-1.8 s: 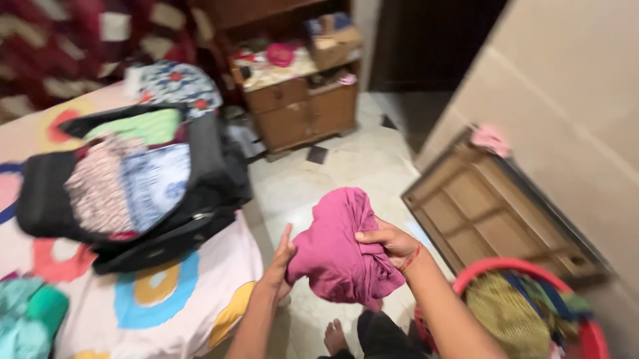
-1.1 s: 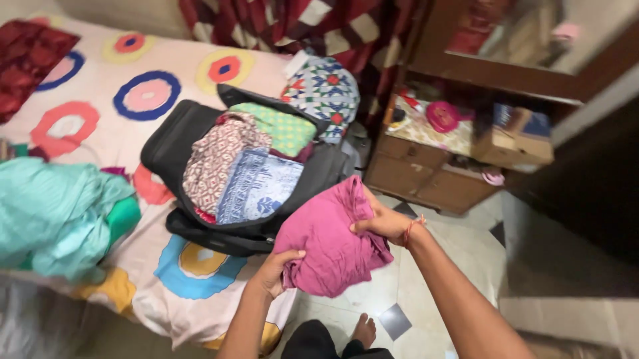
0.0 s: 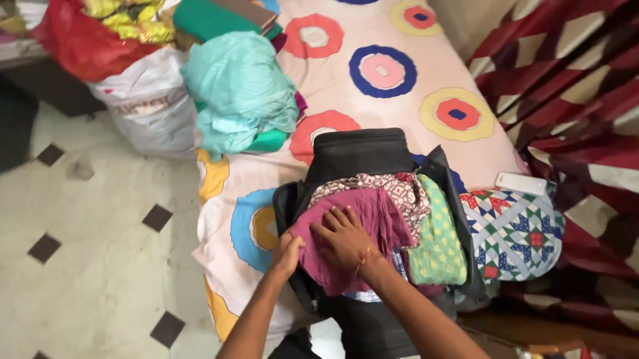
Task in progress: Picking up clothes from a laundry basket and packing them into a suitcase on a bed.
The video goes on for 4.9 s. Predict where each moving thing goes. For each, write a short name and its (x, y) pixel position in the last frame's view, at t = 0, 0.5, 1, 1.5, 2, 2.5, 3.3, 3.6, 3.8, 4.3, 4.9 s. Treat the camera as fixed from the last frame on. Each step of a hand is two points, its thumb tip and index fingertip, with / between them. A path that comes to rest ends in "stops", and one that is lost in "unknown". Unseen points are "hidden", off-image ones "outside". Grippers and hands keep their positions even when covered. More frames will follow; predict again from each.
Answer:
magenta garment: (351, 231) (343, 230) (344, 227) (335, 222) (337, 226) (338, 226) (352, 226) (353, 224) (352, 227) (352, 227) (345, 244)
left hand: (297, 236)/(303, 230) (289, 224)/(293, 223) (297, 237)/(283, 228) (290, 241)/(278, 232) (302, 258)/(299, 275) (308, 266)/(298, 278) (403, 227)/(382, 184) (392, 231)/(383, 185) (392, 230)/(382, 187) (396, 238)/(374, 196) (316, 283)/(312, 275)
right hand: (323, 252)/(313, 224) (320, 247)/(312, 217) (316, 243)/(305, 219) (301, 239)/(296, 217) (316, 264)/(302, 236) (317, 264)/(306, 233) (423, 230)/(447, 200) (392, 237)/(421, 207) (393, 238)/(417, 213) (395, 243)/(415, 220) (405, 253)/(414, 237)

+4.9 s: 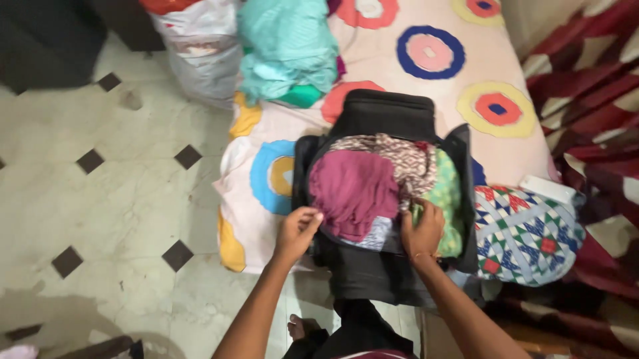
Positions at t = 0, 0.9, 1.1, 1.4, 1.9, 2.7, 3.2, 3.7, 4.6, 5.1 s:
left hand: (321, 216)/(318, 210) outside outside outside outside outside outside outside outside outside
right hand: (406, 212)/(417, 200) (114, 343)/(111, 346) outside outside outside outside outside outside outside outside

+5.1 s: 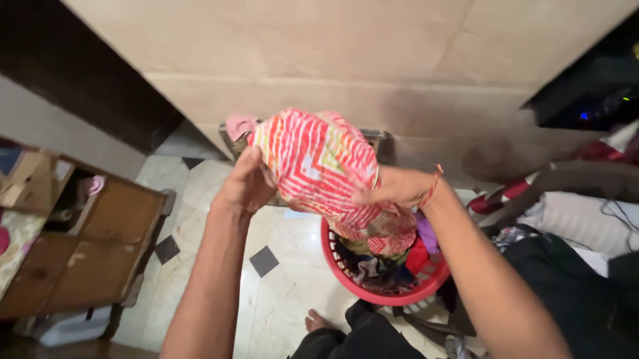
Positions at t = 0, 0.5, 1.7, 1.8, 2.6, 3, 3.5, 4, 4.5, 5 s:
red and white zigzag striped cloth: (324, 172) (208, 226) (86, 294) (90, 293) (48, 304) (72, 334) outside outside outside outside
left hand: (261, 150)/(284, 125) (153, 262)/(199, 211) (55, 324)/(45, 323) (59, 333)/(30, 347) outside/(26, 355) outside outside outside outside outside
right hand: (354, 200)/(333, 184) (193, 176)/(180, 158) (64, 261)/(15, 251) (78, 247)/(70, 248) outside outside outside outside outside outside

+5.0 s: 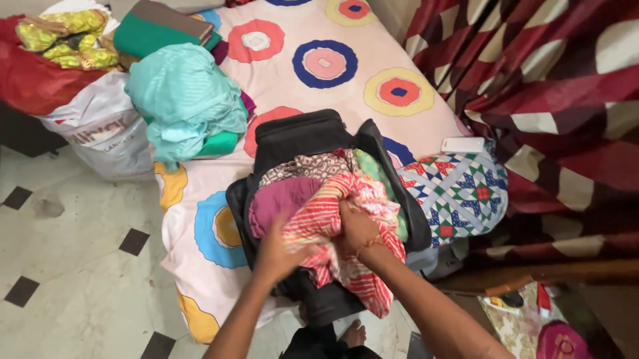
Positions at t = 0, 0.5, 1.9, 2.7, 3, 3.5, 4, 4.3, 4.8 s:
red and white zigzag striped cloth: (344, 231) (342, 214) (331, 222) (326, 217) (329, 226) (335, 222) (336, 221) (325, 219) (328, 228)
left hand: (308, 240)/(277, 211) (312, 238)/(298, 242) (332, 265)/(326, 264) (372, 264)/(359, 256) (369, 262)/(361, 255) (330, 249)/(322, 256) (322, 242)/(311, 231) (324, 222)/(299, 232) (317, 214)/(304, 222)
right hand: (346, 225)/(343, 195) (345, 253)/(321, 197) (316, 257)/(309, 247) (352, 240)/(349, 240) (356, 243)/(361, 249) (370, 244)/(379, 243) (360, 222)/(357, 220) (348, 225)/(350, 217) (341, 226)/(349, 217)

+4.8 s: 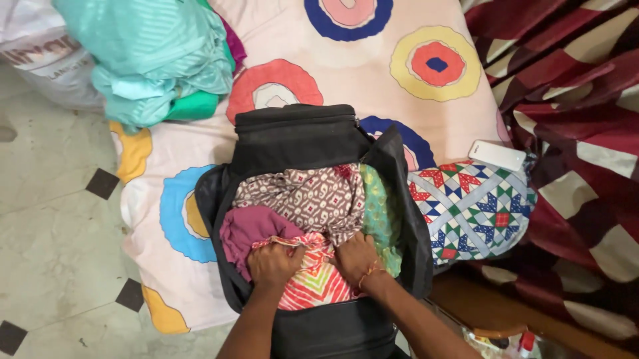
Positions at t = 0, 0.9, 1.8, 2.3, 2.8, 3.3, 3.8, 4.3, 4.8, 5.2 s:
red and white zigzag striped cloth: (312, 271) (305, 260) (312, 281) (312, 273) (297, 285) (292, 298) (279, 342) hidden hidden hidden
left hand: (302, 244)/(285, 249) (312, 224)/(284, 188) (307, 253)/(263, 217) (312, 249)/(267, 208) (318, 297)/(291, 267) (313, 314)/(289, 286) outside outside outside outside
right hand: (327, 260)/(339, 248) (310, 241)/(316, 189) (318, 250)/(358, 205) (320, 254)/(338, 227) (323, 294)/(341, 245) (321, 304)/(320, 276) outside outside outside outside

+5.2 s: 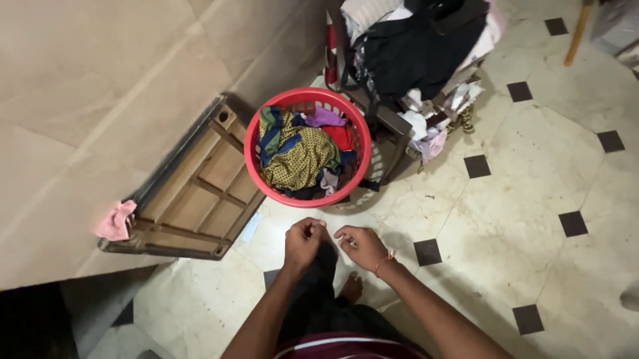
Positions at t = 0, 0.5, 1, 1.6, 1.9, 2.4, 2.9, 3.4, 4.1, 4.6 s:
red garment: (338, 137) (338, 137) (338, 137) (322, 137) (319, 139) (314, 149) (326, 169) (376, 178) (352, 317) outside
left hand: (323, 224)/(323, 231) (315, 175)/(314, 183) (330, 185)/(319, 177) (323, 174)/(315, 174) (324, 163)/(317, 160) (299, 135)/(302, 131) (286, 201)/(283, 197) (362, 199)/(338, 192) outside outside
right hand: (340, 242)/(335, 236) (345, 179)/(340, 174) (348, 159)/(349, 154) (331, 149)/(319, 155) (344, 150)/(322, 173) (347, 165)/(324, 138) (353, 127)/(345, 137) (345, 157)/(364, 201) (333, 240)/(326, 241) (326, 327)/(340, 322)

